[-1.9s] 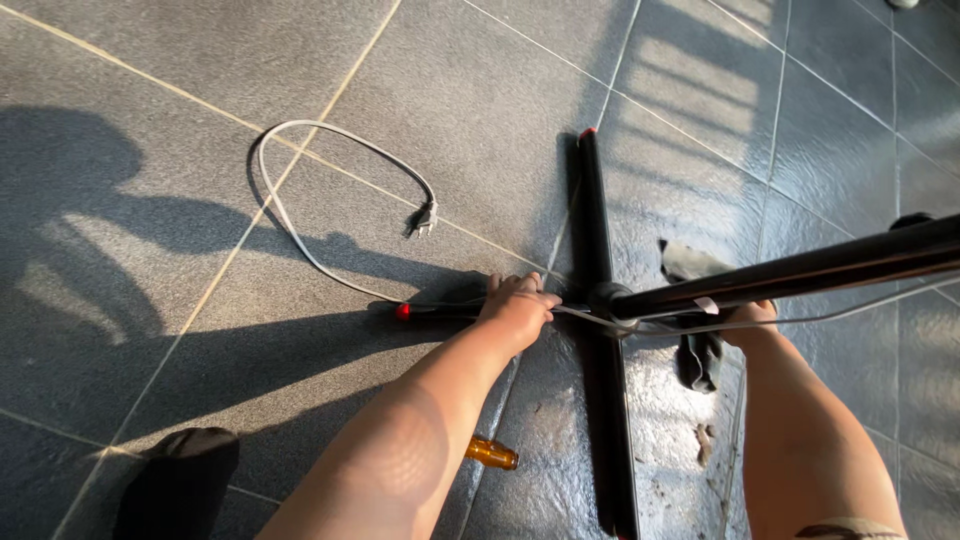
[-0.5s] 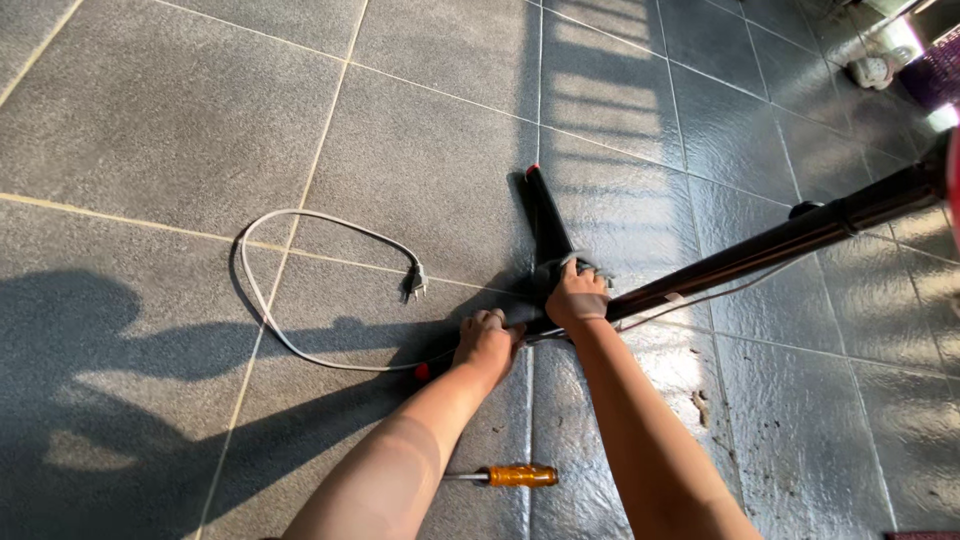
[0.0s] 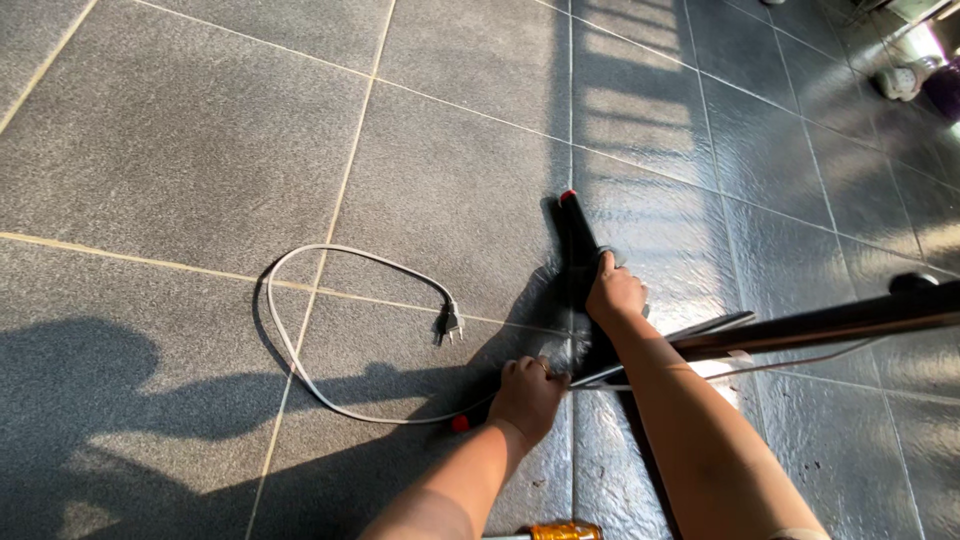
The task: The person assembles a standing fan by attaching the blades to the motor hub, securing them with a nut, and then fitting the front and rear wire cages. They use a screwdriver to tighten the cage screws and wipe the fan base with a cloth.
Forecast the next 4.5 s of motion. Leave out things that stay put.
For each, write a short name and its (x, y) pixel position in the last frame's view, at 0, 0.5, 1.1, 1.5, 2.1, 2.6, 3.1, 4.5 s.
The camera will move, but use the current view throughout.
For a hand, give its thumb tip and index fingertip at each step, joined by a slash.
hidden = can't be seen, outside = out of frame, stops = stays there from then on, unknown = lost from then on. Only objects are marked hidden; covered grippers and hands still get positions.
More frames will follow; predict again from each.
dark grey cloth: (597, 267) (570, 185) (584, 255) (590, 304) (604, 427) (535, 405) (634, 385) (610, 379)
grey power cord with plug: (387, 422) (384, 401) (389, 416) (384, 420) (392, 430) (375, 434) (349, 447) (349, 447)
left hand: (565, 384)/(560, 386) (564, 381)/(569, 374) (562, 384)/(562, 380) (555, 386)/(556, 381) (543, 297)/(537, 298) (538, 377)/(519, 345) (512, 432)/(512, 384) (500, 432)/(520, 382)
right hand: (599, 283)/(608, 259) (577, 216)/(563, 182) (590, 291)/(587, 288) (598, 334)/(602, 333) (615, 443)/(608, 422) (551, 411)/(548, 388) (666, 353)/(638, 350) (626, 408)/(627, 388)

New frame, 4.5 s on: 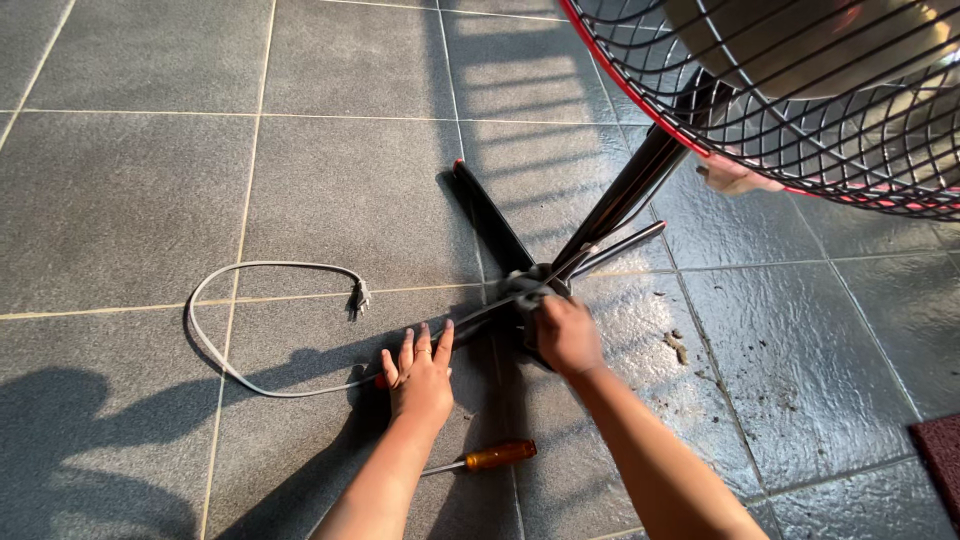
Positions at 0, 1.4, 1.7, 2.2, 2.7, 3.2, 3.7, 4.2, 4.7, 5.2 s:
dark grey cloth: (528, 294) (577, 347) (605, 425) (476, 329) (388, 373) (414, 332) (373, 369) (352, 471) stops
left hand: (446, 371)/(448, 322) (443, 385)/(425, 334) (393, 435)/(357, 386) (382, 411)/(351, 371) (348, 404)/(346, 372) (422, 359)/(400, 332) (347, 332)/(327, 327) (580, 529)/(505, 436) outside outside
right hand: (549, 312)/(546, 296) (592, 371)/(591, 337) (621, 431)/(620, 409) (455, 345)/(475, 332) (369, 419)/(378, 371) (418, 359)/(422, 341) (399, 407)/(402, 365) (586, 478)/(638, 412) outside outside

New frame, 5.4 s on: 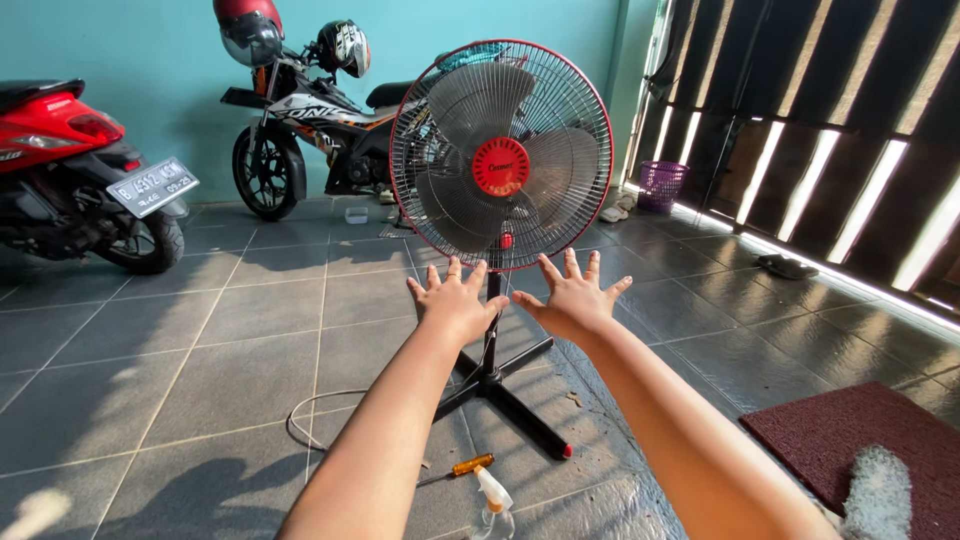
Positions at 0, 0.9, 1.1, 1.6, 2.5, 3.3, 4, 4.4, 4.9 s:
right hand: (511, 296)/(543, 255) (496, 285)/(530, 243) (496, 288)/(530, 242) (504, 292)/(534, 246) (506, 290)/(538, 247) stops

